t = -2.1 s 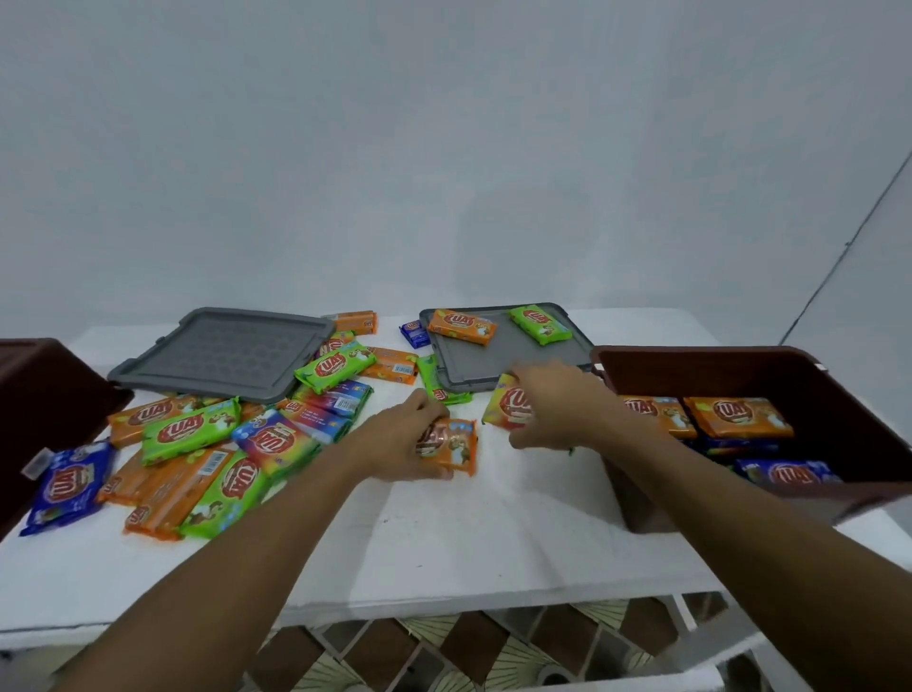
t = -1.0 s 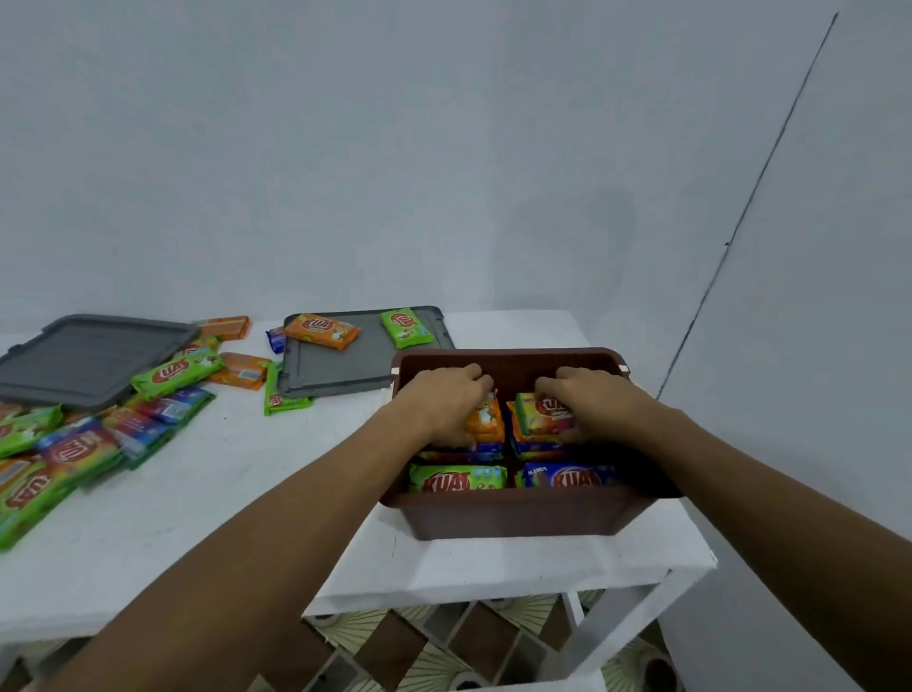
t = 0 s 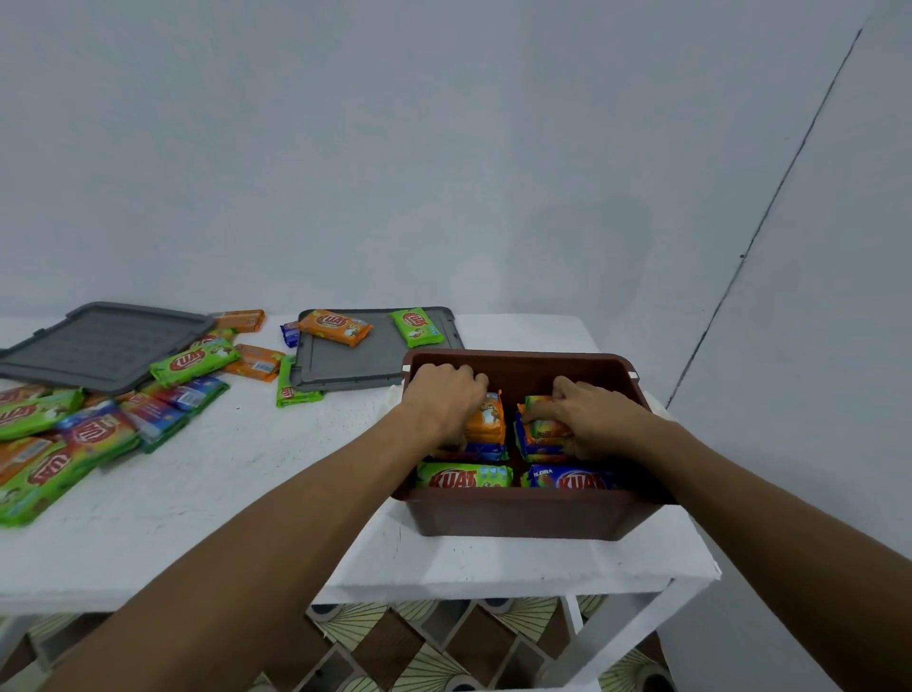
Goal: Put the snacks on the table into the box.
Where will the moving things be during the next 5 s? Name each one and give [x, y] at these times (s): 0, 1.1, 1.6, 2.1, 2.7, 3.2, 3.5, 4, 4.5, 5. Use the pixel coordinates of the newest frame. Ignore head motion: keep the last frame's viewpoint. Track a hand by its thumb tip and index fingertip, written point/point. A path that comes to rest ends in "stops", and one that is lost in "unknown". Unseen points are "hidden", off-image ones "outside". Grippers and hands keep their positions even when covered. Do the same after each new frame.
orange snack packet: [470, 419] [457, 411] [457, 411] [457, 411] [457, 411] [457, 411] [457, 411] [457, 411] [457, 411] [428, 442]
rainbow snack packet: [553, 422] [563, 415] [563, 415] [563, 415] [563, 415] [563, 415] [563, 415] [563, 415] [563, 415] [521, 436]
rainbow snack packet: [97, 432] [93, 446] [196, 470] [257, 466] [260, 465] [282, 409] [443, 379] [565, 471] [565, 483] [540, 507]
rainbow snack packet: [152, 417] [152, 417] [143, 417] [177, 452] [183, 446] [218, 397] [334, 352] [469, 467] [465, 483] [412, 512]
left hand: [468, 440]/[477, 377] [85, 478]/[109, 429] [150, 486]/[154, 425] [156, 460]/[182, 437] [168, 470]/[193, 419] [220, 425]/[232, 371] [336, 381]/[347, 327] [499, 454]/[480, 447] [487, 464]/[460, 471] [435, 465]/[433, 449]
right hand: [554, 447]/[518, 408] [185, 500]/[189, 453] [205, 490]/[219, 449] [233, 492]/[280, 452] [243, 488]/[281, 438] [263, 442]/[296, 380] [417, 402]/[445, 366] [564, 465]/[549, 453] [552, 466]/[542, 460] [521, 463]/[519, 446]

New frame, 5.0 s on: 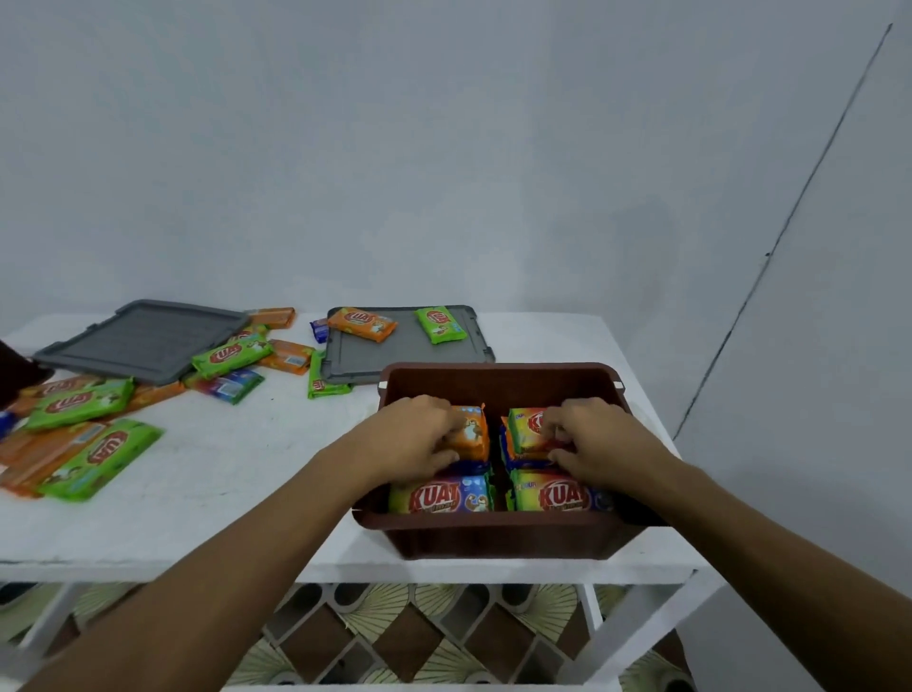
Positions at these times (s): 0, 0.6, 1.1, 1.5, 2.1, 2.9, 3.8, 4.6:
orange snack packet: [362, 324] [362, 324] [371, 324] [370, 323] [437, 320] [455, 417] [454, 413] [440, 412]
green snack packet: [440, 324] [440, 324] [435, 320] [436, 321] [530, 333] [551, 417] stops
left hand: [461, 452]/[458, 437] [403, 341]/[397, 338] [355, 332]/[370, 305] [374, 334]/[380, 301] [448, 335]/[445, 300] [463, 446]/[472, 393] [443, 450]/[468, 381] [280, 429]/[283, 410]
right hand: [543, 451]/[541, 436] [467, 344]/[474, 343] [430, 329]/[440, 304] [431, 338]/[437, 296] [536, 342]/[522, 317] [550, 447]/[541, 398] [558, 451]/[541, 393] [366, 387]/[371, 380]

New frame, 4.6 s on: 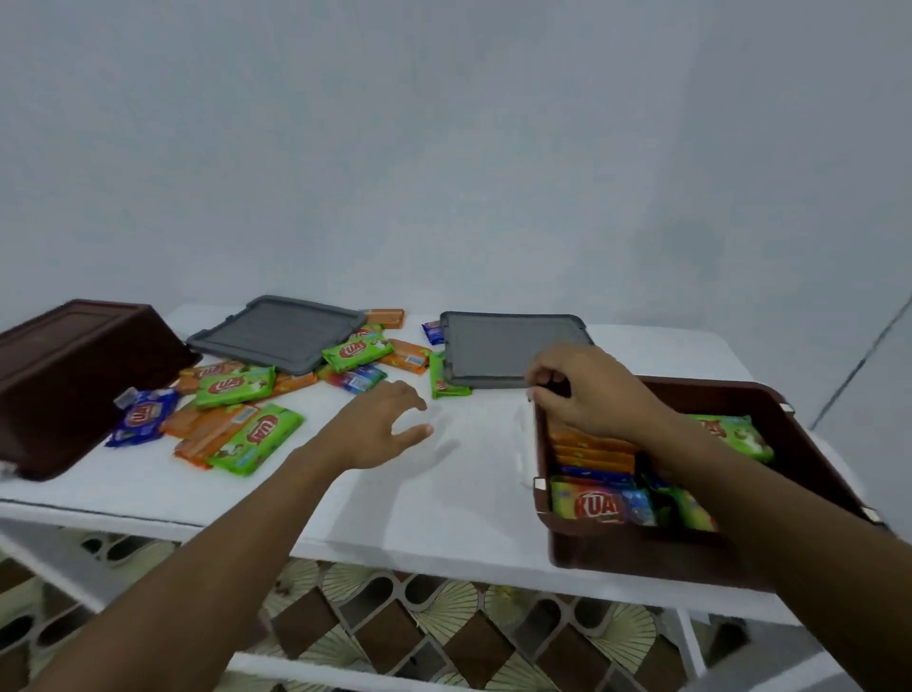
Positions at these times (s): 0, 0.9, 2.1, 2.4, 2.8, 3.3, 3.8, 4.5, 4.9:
orange snack packet: [217, 434] [258, 433] [313, 440] [313, 444] [330, 421] [509, 385] [608, 490] [602, 497] [591, 501]
green snack packet: [258, 437] [309, 458] [389, 458] [400, 450] [411, 424] [632, 410] [721, 500] [719, 504] [733, 515]
green snack packet: [235, 385] [268, 393] [319, 405] stops
orange snack packet: [185, 419] [193, 412] [246, 425] stops
left hand: [432, 425]/[426, 407] [283, 455]/[280, 421] [311, 459]/[320, 410] [311, 466]/[323, 412] [333, 441]/[332, 388] [520, 414]/[519, 360] [646, 472]/[618, 472] [619, 480]/[621, 474] [591, 388]/[594, 393]
right hand: [528, 392]/[530, 385] [344, 473]/[326, 434] [362, 481]/[370, 448] [347, 471]/[374, 458] [376, 456]/[402, 392] [605, 438]/[606, 381] [741, 489]/[697, 475] [742, 474]/[709, 480] [704, 398]/[679, 398]

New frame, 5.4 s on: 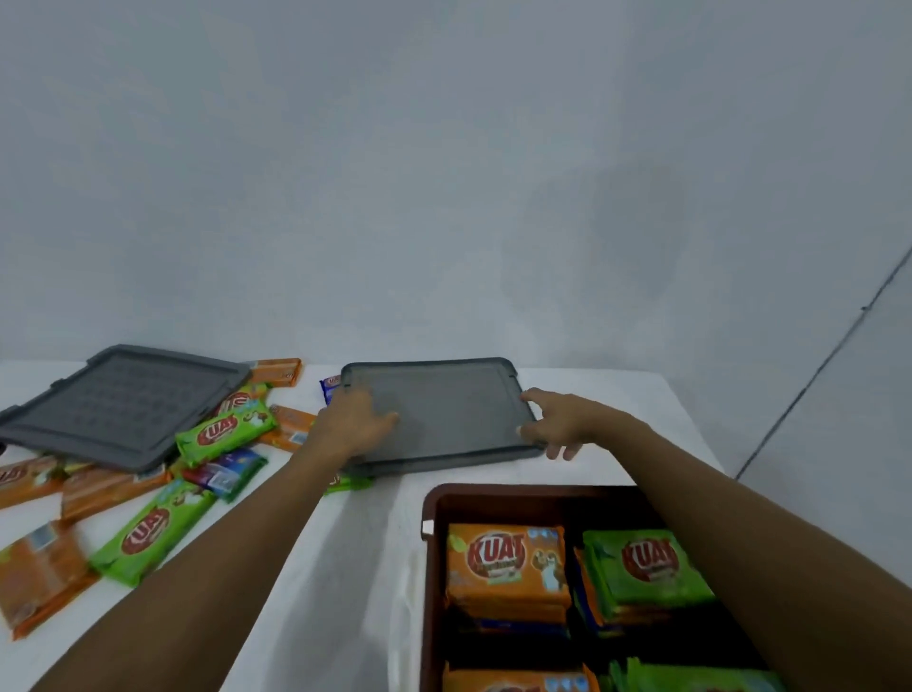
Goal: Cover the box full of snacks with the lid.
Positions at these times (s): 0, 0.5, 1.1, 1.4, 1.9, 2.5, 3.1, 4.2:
gray plastic lid: [435, 414] [448, 351] [587, 514] [589, 572] [586, 556] [587, 505] [588, 497] [615, 479]
brown plastic box: [591, 606] [591, 606] [591, 606] [591, 606] [590, 670] [581, 598] [585, 586] [601, 556]
left hand: [395, 413]/[370, 392] [325, 339]/[356, 358] [450, 519]/[451, 456] [457, 608]/[411, 509] [447, 593]/[434, 515] [514, 520]/[453, 472] [530, 516]/[468, 459] [539, 560]/[521, 478]
right hand: [518, 430]/[519, 394] [569, 311]/[552, 334] [751, 521]/[754, 470] [776, 585]/[777, 529] [755, 559]/[757, 551] [721, 543]/[749, 515] [725, 541]/[709, 514] [662, 528]/[659, 515]

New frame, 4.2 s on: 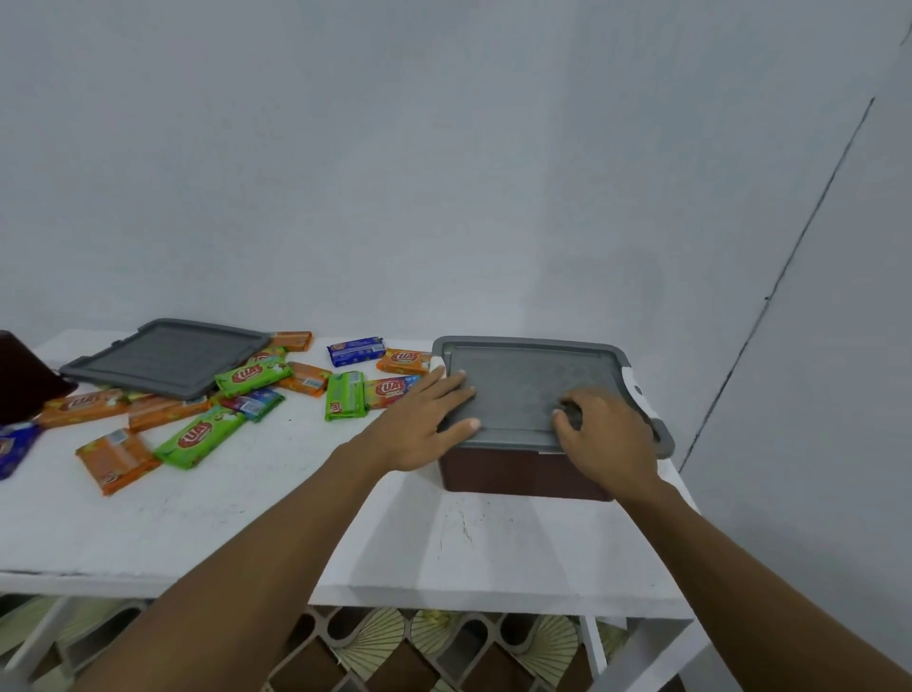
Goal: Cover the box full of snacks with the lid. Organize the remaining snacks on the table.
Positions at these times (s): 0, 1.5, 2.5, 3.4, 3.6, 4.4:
gray plastic lid: [542, 394] [467, 365] stops
brown plastic box: [534, 457] [480, 421] stops
blue snack packet: [13, 447] [13, 447] outside [90, 460] [98, 468] [134, 456]
green snack packet: [200, 435] [200, 435] [200, 435] [192, 425] [183, 421] [215, 418]
orange snack packet: [117, 459] [124, 463] [115, 461] [143, 446] [139, 443] [188, 433]
orange snack packet: [83, 407] [83, 407] [83, 407] [64, 415] [64, 416] [82, 412]
green snack packet: [345, 395] [278, 422] [241, 428] stops
rainbow snack packet: [392, 390] [345, 411] [280, 459] stops
orange snack packet: [405, 361] [325, 378] [319, 399] stops
left hand: [475, 421]/[471, 382] [183, 423]/[206, 393] [41, 470]/[40, 444] [62, 453]/[89, 421] [66, 461]/[98, 419] [87, 439]/[127, 392]
right hand: [560, 406]/[564, 405] [281, 405]/[311, 379] [139, 475]/[187, 434] [131, 451]/[169, 424] [131, 446]/[173, 427] [178, 428]/[214, 410]

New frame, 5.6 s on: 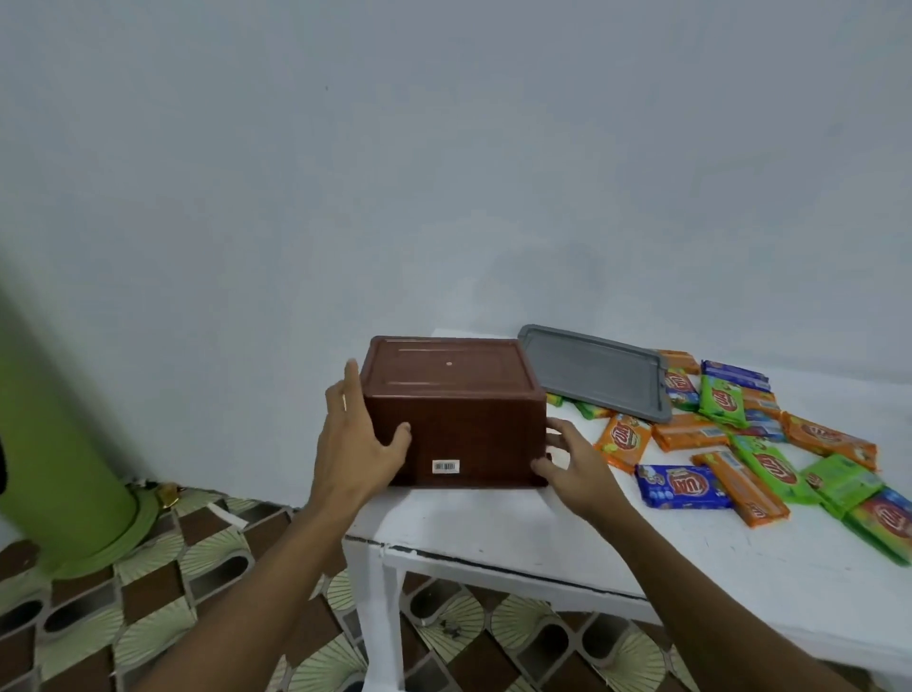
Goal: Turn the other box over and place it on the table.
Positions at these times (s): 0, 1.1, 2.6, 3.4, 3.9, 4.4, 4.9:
brown plastic box: [450, 414] [525, 454] [514, 488] [514, 488] [526, 484] [528, 477] [520, 459]
gray plastic lid: [596, 371] [596, 371] [569, 322] [521, 421] [523, 412] [527, 408] [529, 327]
left hand: [409, 420]/[350, 359] [500, 377]/[490, 345] [516, 283]/[500, 297] [442, 358]/[426, 351] [445, 360]/[423, 327] [455, 373]/[425, 347] [460, 255]/[445, 253]
right hand: [533, 459]/[538, 419] [623, 383]/[617, 378] [641, 317]/[648, 322] [618, 400]/[631, 397] [612, 392]/[637, 374] [614, 389]/[642, 391] [643, 302]/[643, 328]

